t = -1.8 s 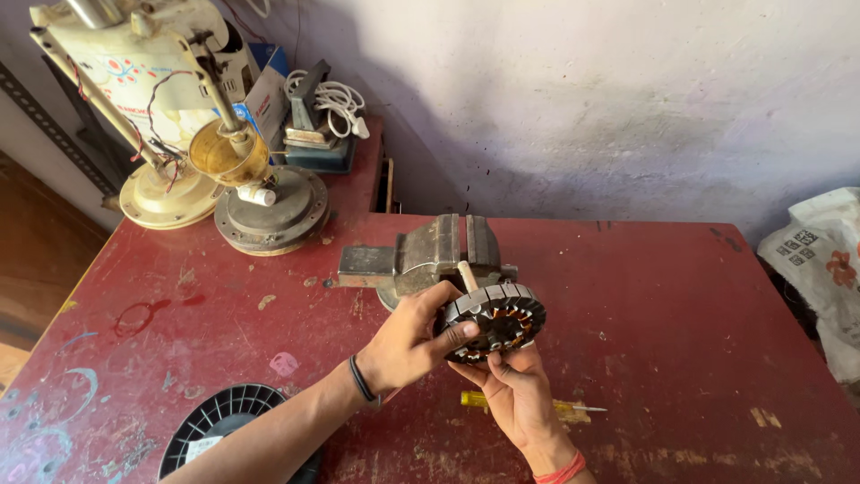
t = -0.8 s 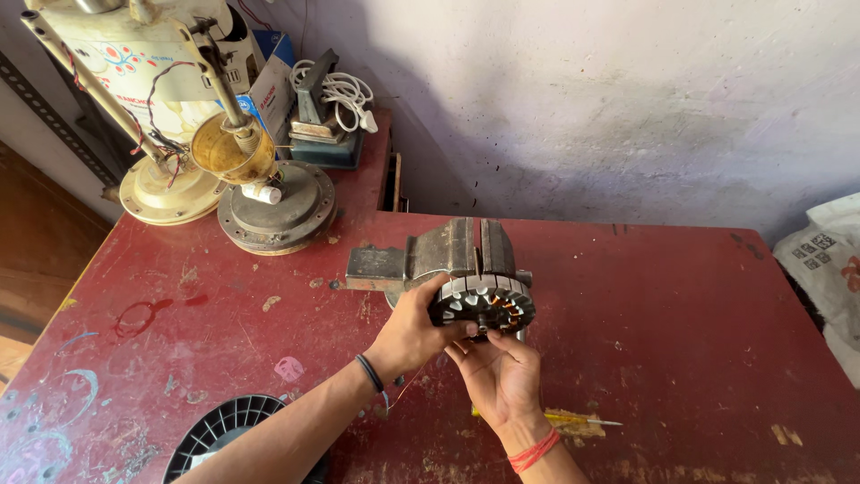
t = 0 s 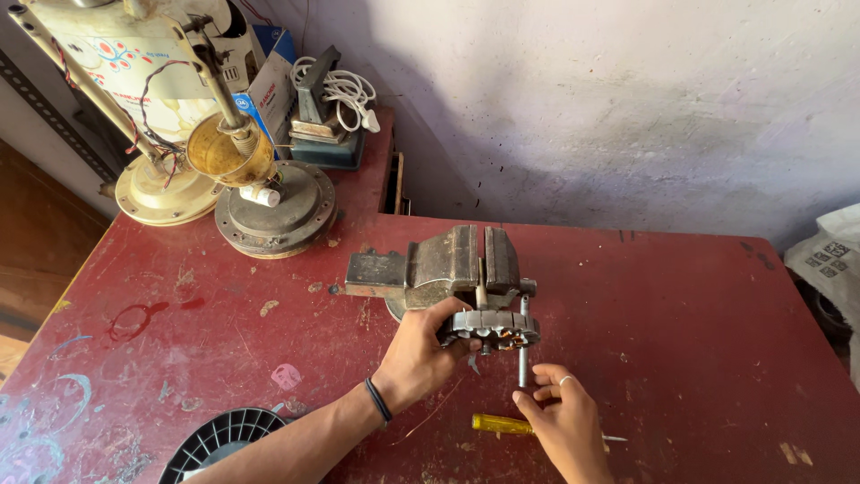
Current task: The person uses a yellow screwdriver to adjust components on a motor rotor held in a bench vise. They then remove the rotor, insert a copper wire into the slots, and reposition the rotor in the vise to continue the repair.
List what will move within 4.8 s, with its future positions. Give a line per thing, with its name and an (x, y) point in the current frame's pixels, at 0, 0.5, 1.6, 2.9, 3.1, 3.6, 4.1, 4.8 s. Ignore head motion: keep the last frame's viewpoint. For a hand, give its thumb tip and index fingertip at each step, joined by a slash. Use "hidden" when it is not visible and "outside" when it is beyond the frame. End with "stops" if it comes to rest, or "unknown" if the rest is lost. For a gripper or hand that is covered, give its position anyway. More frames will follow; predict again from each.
metal vise handle: (523, 343) (525, 350) (526, 248) (534, 354) (540, 356) (539, 335) (526, 252) (527, 348)
right hand: (517, 394)/(540, 375) (520, 389)/(522, 364) (542, 215)/(542, 204) (556, 327)/(550, 304) (537, 391)/(536, 365) (558, 338)/(552, 319) (527, 212)/(534, 193) (530, 273)/(530, 262)

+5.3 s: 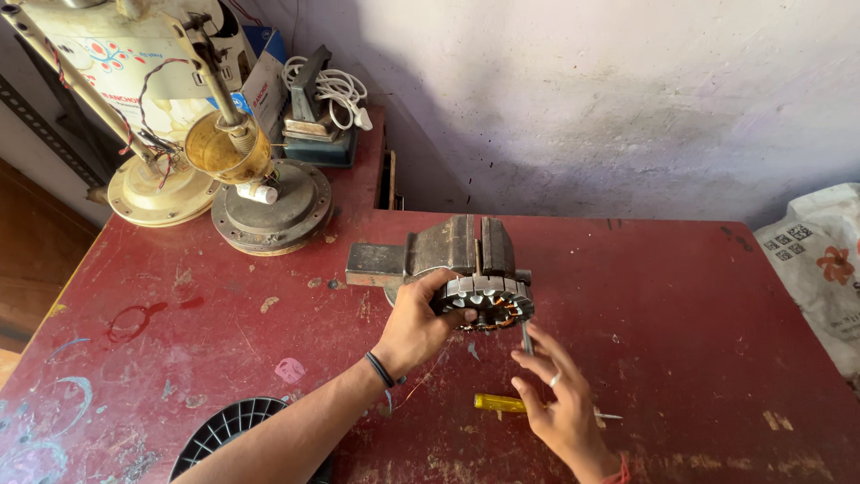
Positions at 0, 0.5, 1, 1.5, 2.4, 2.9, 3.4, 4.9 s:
metal vise handle: (525, 328) (533, 281) (518, 257) (530, 331) (534, 272) (531, 253) (535, 247) (522, 253)
left hand: (477, 313)/(470, 288) (477, 315)/(469, 287) (474, 311)/(466, 286) (475, 314)/(470, 288) (477, 316)/(470, 292) (477, 312)/(469, 285) (478, 315)/(467, 288) (438, 212)/(428, 244)
right hand: (521, 376)/(517, 356) (547, 283)/(548, 276) (506, 224)/(506, 218) (527, 267)/(523, 263) (546, 271)/(554, 255) (549, 245)/(502, 244) (547, 230)/(502, 245) (501, 213)/(490, 219)

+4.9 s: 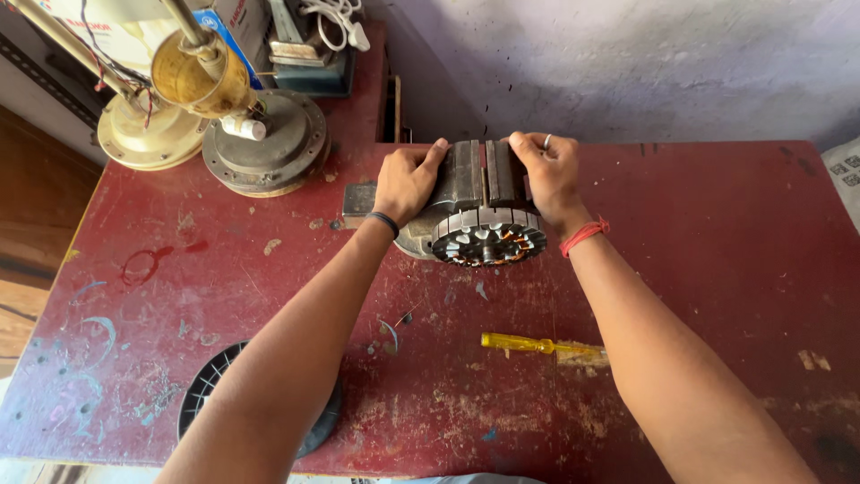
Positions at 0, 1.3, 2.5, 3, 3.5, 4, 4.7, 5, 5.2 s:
metal vise handle: (536, 183) (541, 178) (539, 180) (542, 163) (547, 178) stops
thin copper wire: hidden hidden hidden hidden hidden hidden (456, 359) (458, 368) (480, 365)
left hand: (443, 139)/(434, 177) (442, 141)/(433, 170) (443, 140)/(440, 161) (435, 145)/(435, 158) (434, 168)/(433, 151) (432, 171)/(434, 146) (462, 273)/(477, 268) (465, 290)/(501, 249) (386, 370)/(399, 247)
right hand: (515, 137)/(503, 145) (515, 113)/(514, 97) (520, 130)/(502, 141) (522, 147)/(510, 143) (552, 275)/(538, 287) (495, 277)/(492, 285) (496, 344)/(484, 352) (510, 325)/(499, 331) (510, 324)/(502, 334)

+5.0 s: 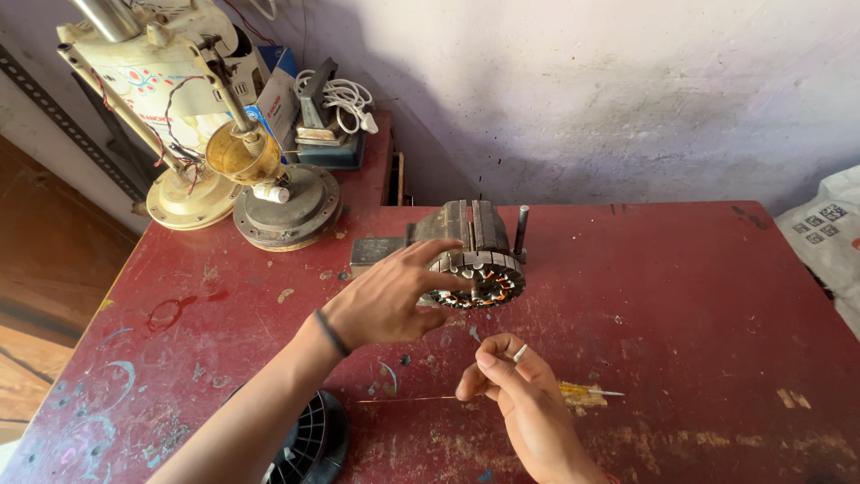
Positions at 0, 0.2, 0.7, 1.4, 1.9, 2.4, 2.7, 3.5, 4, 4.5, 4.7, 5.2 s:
black plastic wire spool: (293, 438) (293, 438) (303, 423) (318, 423) (316, 434) (307, 382) (310, 381) (300, 396) stops
thin copper wire: (443, 398) (464, 396) (495, 336) (521, 342) (516, 345) (512, 354) (511, 355) (491, 358) (508, 352) hidden hidden hidden
left hand: (447, 324)/(477, 287) (377, 396)/(389, 286) (346, 471)/(341, 340) outside/(347, 338) outside/(346, 364) (336, 433)/(320, 317) (334, 447)/(350, 307) (453, 320)/(478, 260) (464, 307)/(480, 296) (464, 298)/(460, 267) (462, 289)/(466, 249) (458, 274)/(466, 246)
right hand: (487, 355)/(479, 362) (488, 356)/(482, 366) (507, 352)/(500, 363) (540, 367)/(531, 375) (532, 371)/(525, 382) (520, 377)/(516, 392) (519, 380)/(514, 393) (499, 389)/(498, 402) (516, 381)/(515, 388) (494, 259)/(493, 258) (485, 254)/(486, 256) (482, 251)/(481, 252)

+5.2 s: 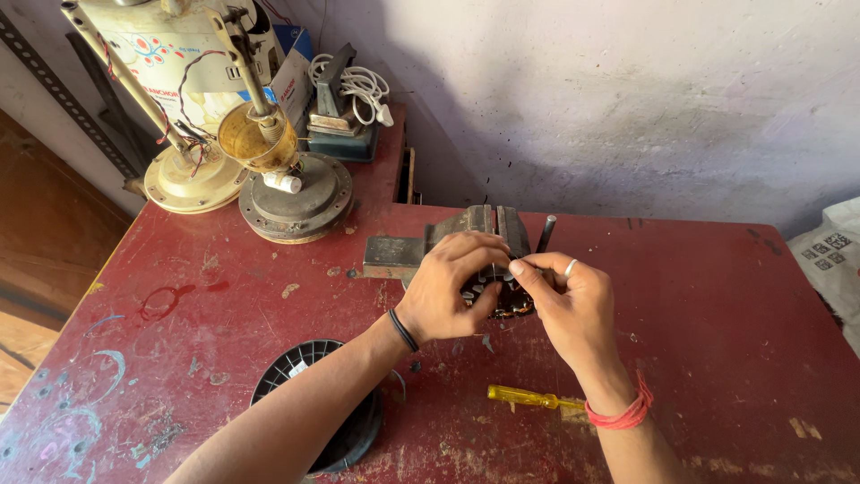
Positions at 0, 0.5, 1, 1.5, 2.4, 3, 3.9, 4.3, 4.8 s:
thin copper wire: hidden (504, 348) (504, 346) (508, 376) (524, 335) (517, 343) (470, 390) (466, 390) (499, 352)
right hand: (519, 266)/(516, 266) (534, 288)/(534, 280) (533, 277)/(534, 277) (520, 310)/(523, 307) (530, 349)/(531, 350) (520, 360)/(523, 353) (517, 306)/(515, 306) (519, 324)/(519, 333) (493, 382)/(494, 388)

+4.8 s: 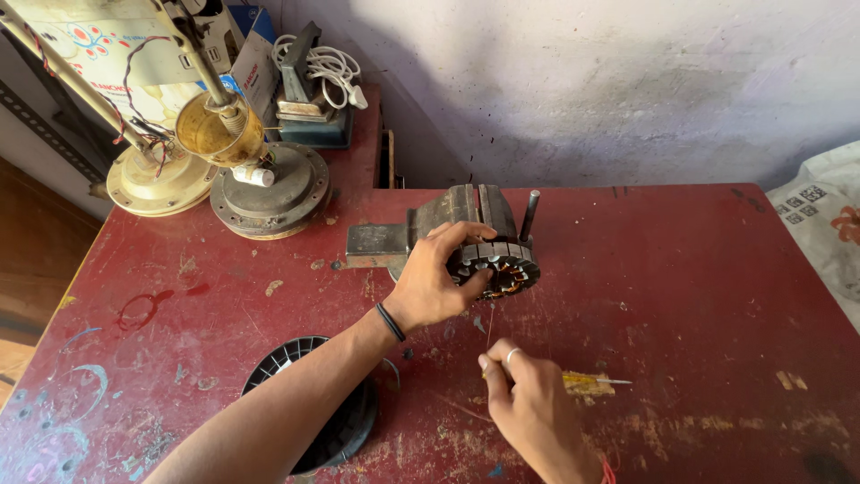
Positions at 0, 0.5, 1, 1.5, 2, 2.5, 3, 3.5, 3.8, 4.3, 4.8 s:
round slotted motor rotor: (493, 269) (492, 271) (490, 267) (494, 264) (498, 262) (497, 267) (476, 265) (481, 266) (487, 266) stops
thin copper wire: (489, 329) (486, 342) (479, 329) (490, 337) (487, 340) (520, 352) (516, 336) (515, 343) (517, 346) (509, 348) (500, 352)
left hand: (486, 275)/(491, 232) (491, 274)/(488, 233) (490, 276)/(492, 237) (475, 278)/(492, 237) (481, 302)/(501, 288) (487, 308)/(486, 296) (488, 293)/(498, 251) (482, 282)/(490, 234) (483, 278)/(494, 235) (482, 272)/(487, 237) (487, 283)/(497, 241)
right hand: (486, 360)/(487, 365) (474, 414)/(478, 420) (520, 314)/(522, 305) (494, 301)/(493, 295) (491, 383)/(490, 377) (522, 316)/(519, 310) (509, 246)/(510, 236) (513, 266)/(515, 254) (517, 275)/(520, 265) stops

